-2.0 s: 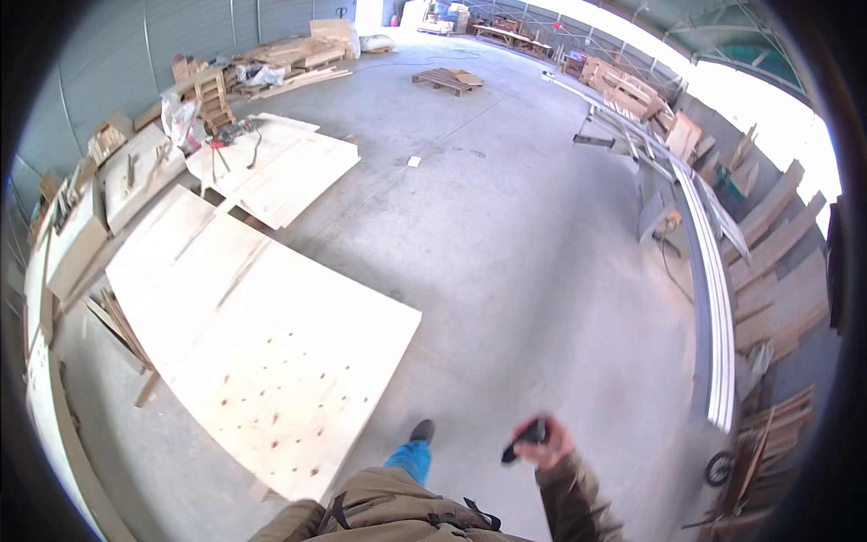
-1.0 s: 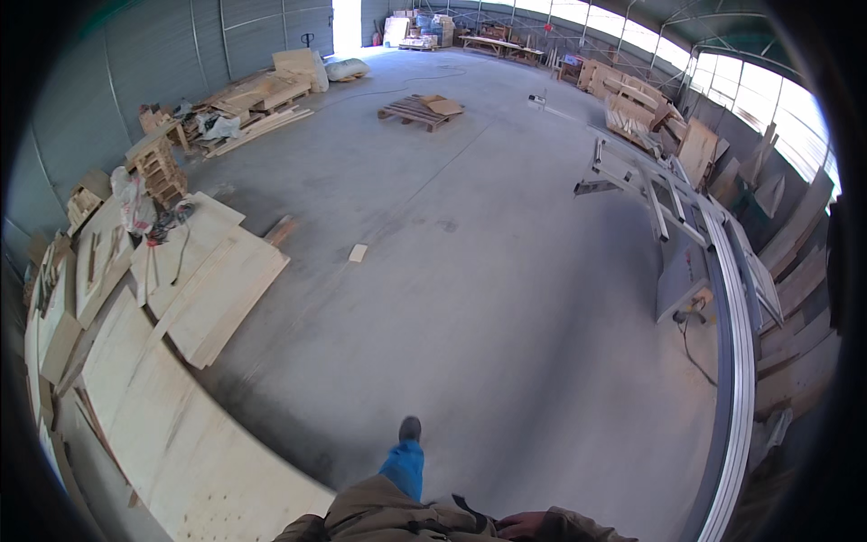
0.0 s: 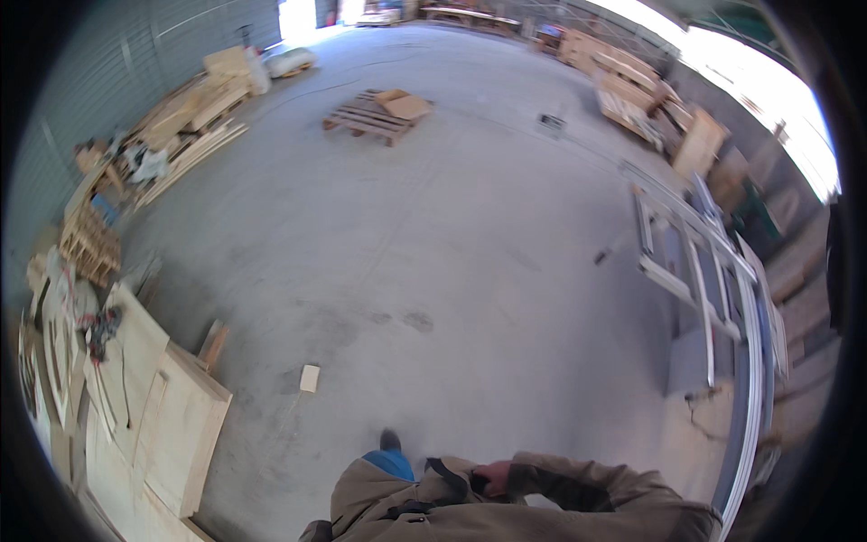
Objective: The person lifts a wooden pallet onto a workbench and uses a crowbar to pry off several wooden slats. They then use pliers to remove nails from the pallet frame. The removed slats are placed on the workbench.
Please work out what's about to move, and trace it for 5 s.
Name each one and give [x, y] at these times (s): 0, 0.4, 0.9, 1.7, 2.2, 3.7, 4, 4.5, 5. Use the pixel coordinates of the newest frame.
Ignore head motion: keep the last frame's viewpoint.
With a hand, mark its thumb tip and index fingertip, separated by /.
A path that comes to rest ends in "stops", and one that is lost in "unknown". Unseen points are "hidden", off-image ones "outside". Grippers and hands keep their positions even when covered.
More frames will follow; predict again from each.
left hand: [331, 513]/[331, 516] [321, 395]/[323, 398] [288, 332]/[287, 339] [244, 217]/[246, 223] [230, 212]/[231, 218] [160, 192]/[161, 196] [133, 209]/[133, 213] [94, 233]/[93, 240] [80, 259]/[79, 266]
right hand: [478, 497]/[471, 484] [437, 357]/[442, 350] [375, 250]/[379, 252] [305, 136]/[308, 139] [258, 125]/[259, 126] [181, 151]/[183, 151] [168, 152]/[169, 152] [128, 182]/[128, 183] [89, 196]/[89, 196]

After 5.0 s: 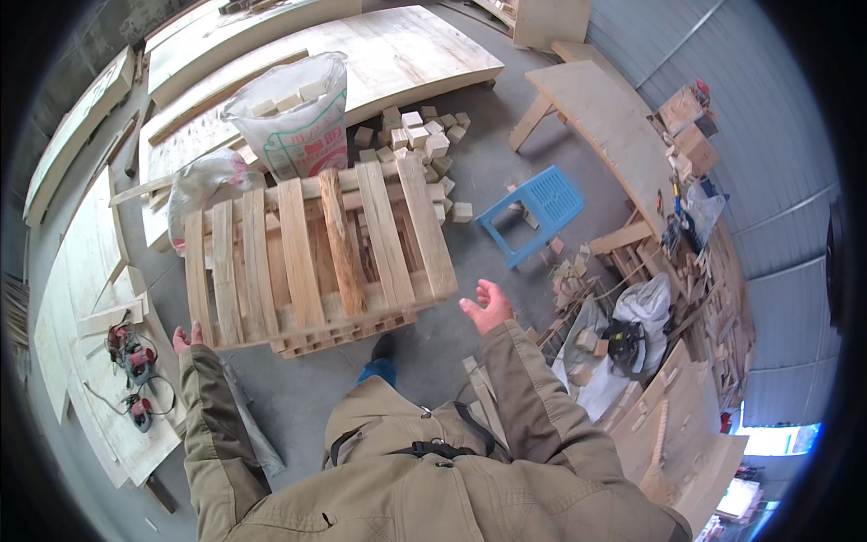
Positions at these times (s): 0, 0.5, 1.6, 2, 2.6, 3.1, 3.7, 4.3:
small wooden pallet: [317, 253] [315, 247] [478, 197] [545, 175] [595, 136] [617, 138] stops
pale wooden slat: [198, 278] [195, 256] [342, 136] [471, 104] [554, 70] [591, 81] [582, 80] [582, 81]
greyish wooden slat: [225, 272] [225, 264] [384, 163] [491, 128] [562, 92] [594, 93] [588, 94] [587, 95]
left hand: [194, 323]/[178, 326] [186, 308]/[193, 315] [240, 200]/[251, 207] [389, 131]/[389, 145] [505, 67]/[498, 79] [558, 72]/[553, 78] [554, 77]/[538, 77] [559, 78]/[548, 81]
right hand: [460, 302]/[480, 281] [417, 257]/[435, 246] [560, 222]/[558, 231] [614, 222]/[613, 231] [636, 192]/[633, 201] [646, 178]/[646, 186] [650, 175]/[652, 185] [650, 173]/[653, 183]

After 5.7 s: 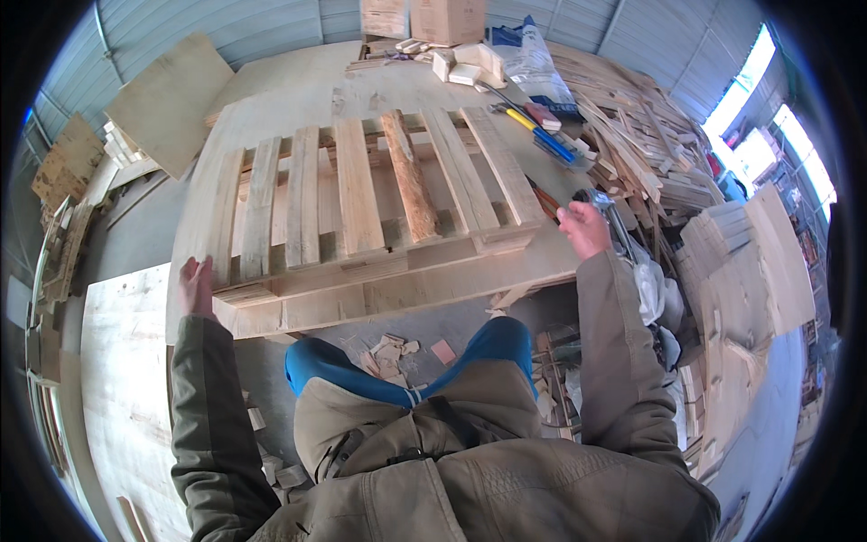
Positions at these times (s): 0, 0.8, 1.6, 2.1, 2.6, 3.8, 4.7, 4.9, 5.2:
small wooden pallet: [373, 194] [376, 209] [366, 218] [367, 233] [362, 262] [368, 256] [370, 209] [355, 205] [341, 205]
black steel crowbar: [526, 115] [526, 115] [526, 115] [526, 115] [531, 121] [524, 120] [518, 92] [471, 114] [374, 192]
pale wooden slat: [222, 214] [215, 220] [199, 234] [190, 247] [166, 271] [180, 255] [228, 223] stops
greyish wooden slat: [259, 206] [249, 214] [234, 231] [221, 245] [200, 267] [213, 252] [264, 219] [265, 210] [265, 202]
left hand: [204, 255]/[195, 256] [196, 282]/[199, 279] [188, 292]/[201, 284] [180, 305]/[195, 295] [162, 342]/[168, 336] [164, 334]/[174, 325] [206, 289]/[211, 284] [209, 286]/[203, 279] [274, 314]/[240, 293]
right hand: [553, 210]/[565, 205] [527, 209]/[534, 206] [547, 193]/[553, 192] [557, 151]/[568, 150] [572, 152]/[578, 159] [545, 147]/[557, 160] [593, 143]/[598, 150] [585, 163]/[581, 157] [510, 199]/[497, 181]

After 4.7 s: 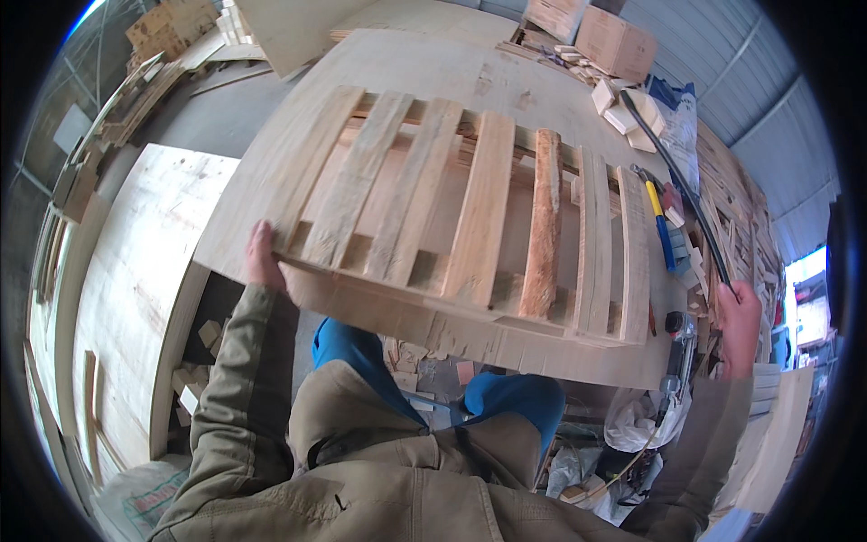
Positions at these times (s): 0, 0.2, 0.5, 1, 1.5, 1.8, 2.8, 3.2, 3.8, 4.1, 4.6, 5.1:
black steel crowbar: [684, 187] [645, 200] [517, 248] [464, 248] [447, 191] [447, 188] [436, 256] [437, 269] [425, 271] [426, 274] [423, 280] [413, 280]
pale wooden slat: [312, 163] [309, 166] [305, 169] [305, 169] [305, 169] [305, 169] [305, 169] [305, 165] [297, 163] [298, 161] [291, 164] [298, 155]
left hand: [258, 225]/[267, 218] [262, 229]/[259, 214] [325, 307]/[294, 272] [415, 287]/[399, 233] [393, 218]/[385, 201] [392, 209]/[387, 198] [383, 236]/[377, 226] [388, 240]/[381, 232] [387, 251]/[387, 244] [389, 256]/[392, 247] [348, 260]/[338, 215] [303, 223]/[267, 181]
right hand: [721, 287]/[721, 295] [717, 330]/[716, 318] [658, 377]/[659, 347] [573, 351]/[563, 312] [541, 191]/[502, 162] [529, 187]/[504, 162] [554, 331]/[555, 318] [548, 340]/[551, 328] [530, 335]/[533, 331] [525, 339]/[532, 331] [521, 346]/[520, 339] [510, 362]/[499, 344]

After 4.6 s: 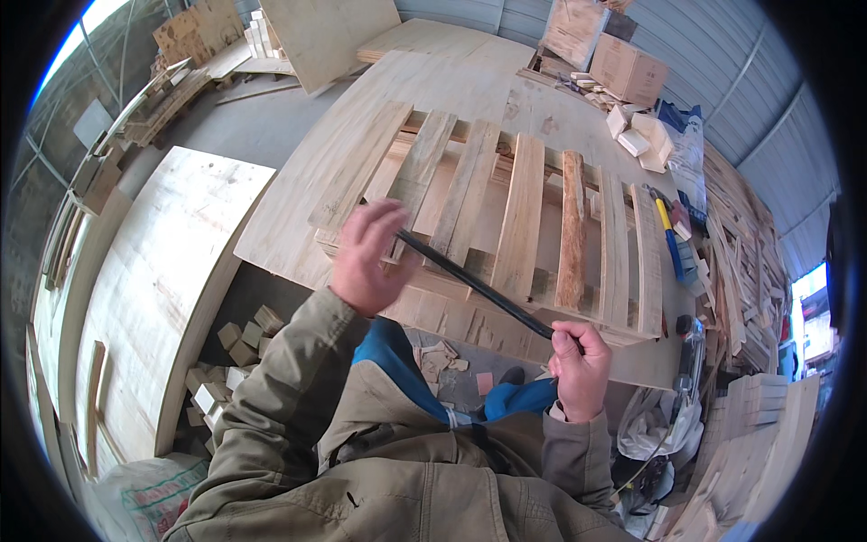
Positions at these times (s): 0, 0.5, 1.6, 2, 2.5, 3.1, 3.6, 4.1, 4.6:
black steel crowbar: [467, 278] [462, 276] [505, 154] [470, 177] [469, 179] [460, 182] [461, 184] [515, 225] [534, 229]
pale wooden slat: [360, 164] [361, 159] [360, 156] [364, 160] [365, 157] [364, 157] [289, 172] [299, 197] [297, 201]
left hand: [405, 255]/[402, 212] [360, 222]/[325, 181] [352, 208]/[324, 178] [352, 225]/[329, 197] [346, 220]/[324, 196] [344, 222]/[322, 194] [273, 226]/[260, 218] [285, 256]/[270, 236] [288, 234]/[271, 212]
right hand: [556, 333]/[554, 328] [550, 343]/[540, 329] [541, 163]/[526, 164] [503, 212]/[494, 207] [502, 219]/[496, 213] [492, 223]/[483, 219] [507, 242]/[498, 235] [573, 312]/[566, 302] [591, 312]/[582, 303]

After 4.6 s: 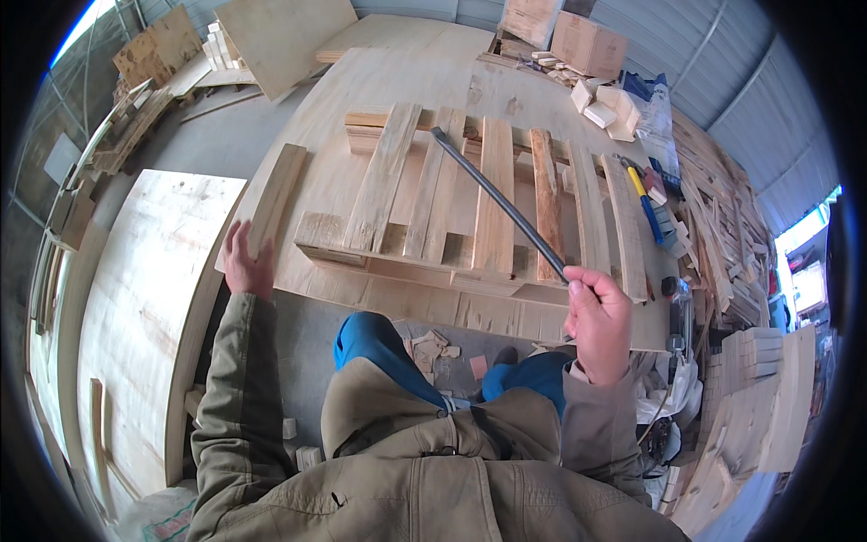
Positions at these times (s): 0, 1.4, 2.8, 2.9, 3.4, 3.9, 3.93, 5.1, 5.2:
black steel crowbar: [509, 207] [523, 145] [508, 152] [509, 153] [502, 188] [499, 186] [499, 185] [537, 241] [541, 241]
greyish wooden slat: [383, 176] [383, 176] [387, 166] [387, 166] [385, 155] [386, 159] [385, 158] [383, 172] [383, 172]
left hand: [267, 242]/[247, 222] [395, 215]/[367, 179] [392, 215]/[362, 175] [391, 215]/[362, 176] [389, 214]/[358, 173] [391, 211]/[360, 173] [390, 210]/[360, 173] [368, 187]/[363, 173] [372, 188]/[364, 170]
right hand: [575, 282]/[565, 275] [608, 153]/[595, 152] [581, 167]/[573, 163] [583, 171]/[576, 169] [571, 240]/[561, 232] [565, 242]/[559, 233] [566, 242]/[560, 232] [660, 277]/[650, 270] [666, 267]/[655, 261]

